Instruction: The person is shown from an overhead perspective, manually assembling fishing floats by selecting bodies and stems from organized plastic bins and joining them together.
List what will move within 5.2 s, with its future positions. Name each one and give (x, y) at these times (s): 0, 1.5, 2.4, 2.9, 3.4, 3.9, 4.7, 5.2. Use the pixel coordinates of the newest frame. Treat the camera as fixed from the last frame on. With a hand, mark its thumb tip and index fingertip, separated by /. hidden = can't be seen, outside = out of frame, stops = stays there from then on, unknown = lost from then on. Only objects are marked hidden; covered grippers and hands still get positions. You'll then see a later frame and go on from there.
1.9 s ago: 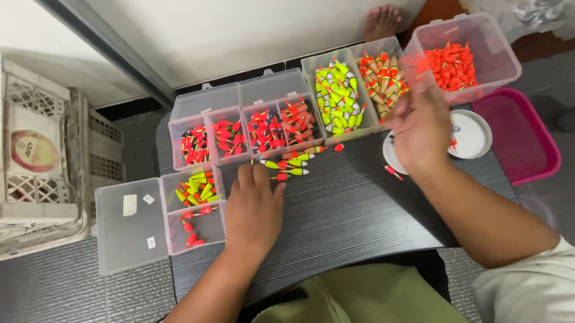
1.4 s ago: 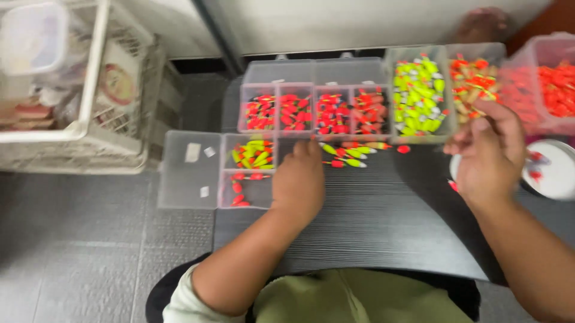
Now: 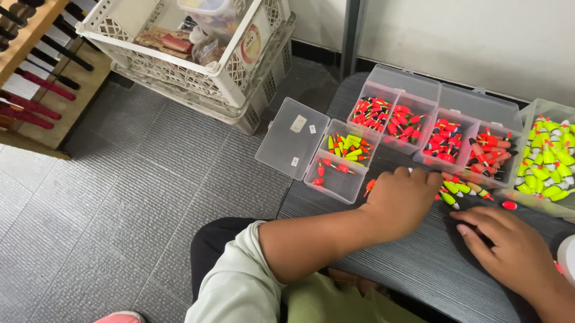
yellow and white fishing float: (449, 199) (449, 199) (449, 199) (449, 199) (449, 199) (449, 199) (451, 202) (466, 202)
left hand: (417, 195)/(425, 185) (466, 221)/(459, 213) (470, 225)/(470, 212) (472, 226)/(473, 213) (449, 213)/(460, 197) (421, 203)/(438, 190) (415, 200)/(431, 192) (450, 202)/(451, 195)
right hand: (463, 231)/(453, 217) (491, 226)/(481, 230) (484, 222)/(475, 231) (482, 224)/(470, 220) outside (462, 222)/(458, 200) (462, 211)/(465, 199) (476, 208)/(477, 195)

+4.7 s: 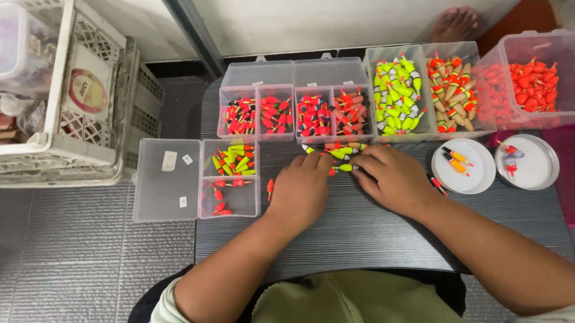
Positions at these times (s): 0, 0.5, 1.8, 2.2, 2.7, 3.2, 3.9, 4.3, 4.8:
yellow and white fishing float: (344, 168) (352, 164) (355, 174) (356, 173) (359, 171) (359, 173) hidden hidden hidden
left hand: (315, 181)/(325, 167) (338, 172)/(337, 165) (341, 180)/(340, 176) (339, 180)/(337, 178) (342, 180)/(339, 178) (340, 181)/(338, 180) (336, 170)/(335, 152) (330, 175)/(333, 162) (341, 180)/(335, 146)
right hand: (355, 173)/(353, 160) (361, 166)/(356, 155) (354, 180)/(353, 164) (359, 182)/(359, 166) (365, 178)/(364, 166) (361, 179)/(360, 171) (420, 131)/(421, 105) (352, 172)/(347, 150) (353, 166)/(349, 150)

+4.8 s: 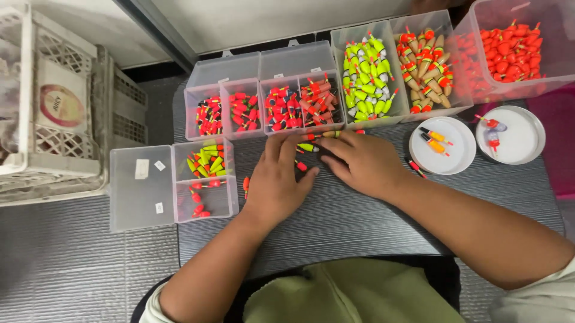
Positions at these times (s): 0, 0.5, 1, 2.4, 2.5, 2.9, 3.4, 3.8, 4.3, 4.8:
yellow and white fishing float: (307, 147) (316, 155) (318, 155) (321, 159) (321, 160) (320, 163) (321, 163) (321, 159) (325, 156) (330, 149)
left hand: (313, 172)/(302, 139) (306, 165)/(308, 150) (303, 162)/(305, 158) (306, 164)/(308, 160) (305, 165)/(309, 162) (307, 163)/(309, 163) (309, 164)/(308, 164) (309, 164)/(309, 160) (305, 165)/(305, 162) (308, 160)/(308, 158)
right hand: (324, 157)/(318, 140) (325, 161)/(321, 149) (326, 158)/(321, 147) (326, 162)/(327, 152) (328, 160)/(325, 154) (328, 161)/(330, 160) (328, 161)/(331, 162) (329, 159)/(327, 155) (335, 162)/(334, 152) (340, 156)/(342, 142)

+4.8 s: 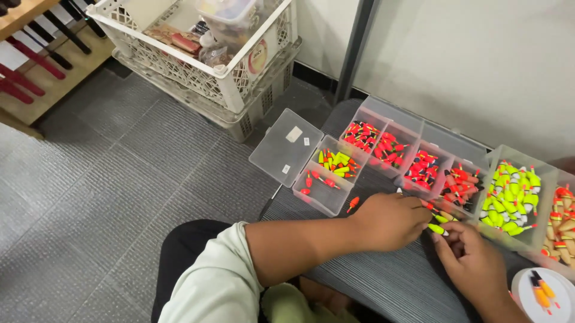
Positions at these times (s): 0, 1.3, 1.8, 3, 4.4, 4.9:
yellow and white fishing float: (441, 219) (441, 219) (441, 219) (433, 234) stops
left hand: (422, 223)/(420, 221) (422, 230)/(423, 224) (428, 230)/(437, 220) (429, 231)/(424, 235) (424, 233)/(423, 231) (422, 229)/(428, 224)
right hand: (436, 240)/(444, 230) (444, 236)/(452, 223) (447, 234)/(456, 221) (438, 242)/(447, 224) (437, 239)/(436, 235) (439, 242)/(439, 242)

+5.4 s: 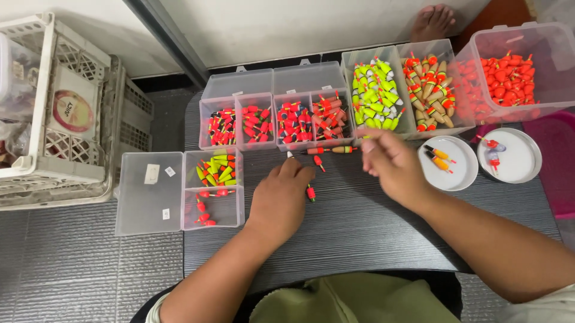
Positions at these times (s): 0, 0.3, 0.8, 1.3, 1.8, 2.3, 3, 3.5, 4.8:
red and black fishing float: (311, 193) (330, 183) (332, 177) (335, 179) (337, 179) (337, 179) (336, 180) hidden hidden
orange fishing float: (256, 195) (256, 195) (256, 195) (256, 195) (256, 195) (256, 195) (256, 195) (256, 195) (339, 175)
left hand: (296, 189)/(309, 179) (311, 185)/(311, 182) (323, 183)/(319, 181) (321, 183)/(320, 178) (325, 182)/(323, 178) (324, 183)/(323, 178) (326, 185)/(323, 179) (254, 158)/(234, 146) (325, 177)/(332, 184)
right hand: (367, 144)/(357, 132) (332, 197)/(326, 174) (333, 182)/(330, 170) (333, 186)/(332, 172) (333, 187)/(333, 168) (334, 187)/(334, 170) (336, 186)/(334, 173) (342, 186)/(335, 174) (335, 182)/(336, 171)

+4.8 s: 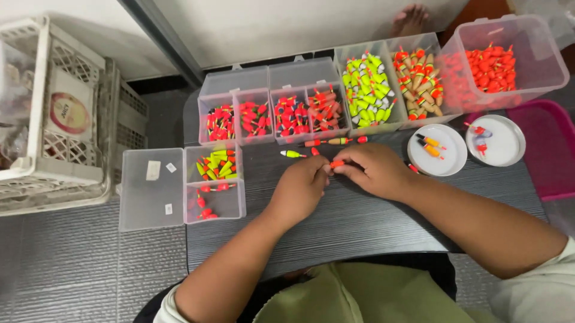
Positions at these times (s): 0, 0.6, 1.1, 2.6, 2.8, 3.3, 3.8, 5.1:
yellow and white fishing float: (291, 153) (291, 153) (291, 153) hidden hidden (335, 167) stops
left hand: (324, 166)/(331, 173) (327, 167)/(330, 174) (327, 169)/(331, 175) (291, 174)/(291, 145) (291, 173)/(293, 158) (337, 173)/(336, 165) (333, 176)/(331, 166) (331, 179)/(332, 167)
right hand: (333, 171)/(334, 160) (334, 171)/(335, 165) (335, 170)/(336, 167) (473, 75)/(504, 34) (390, 125)/(391, 121) (345, 169)/(344, 164) stops

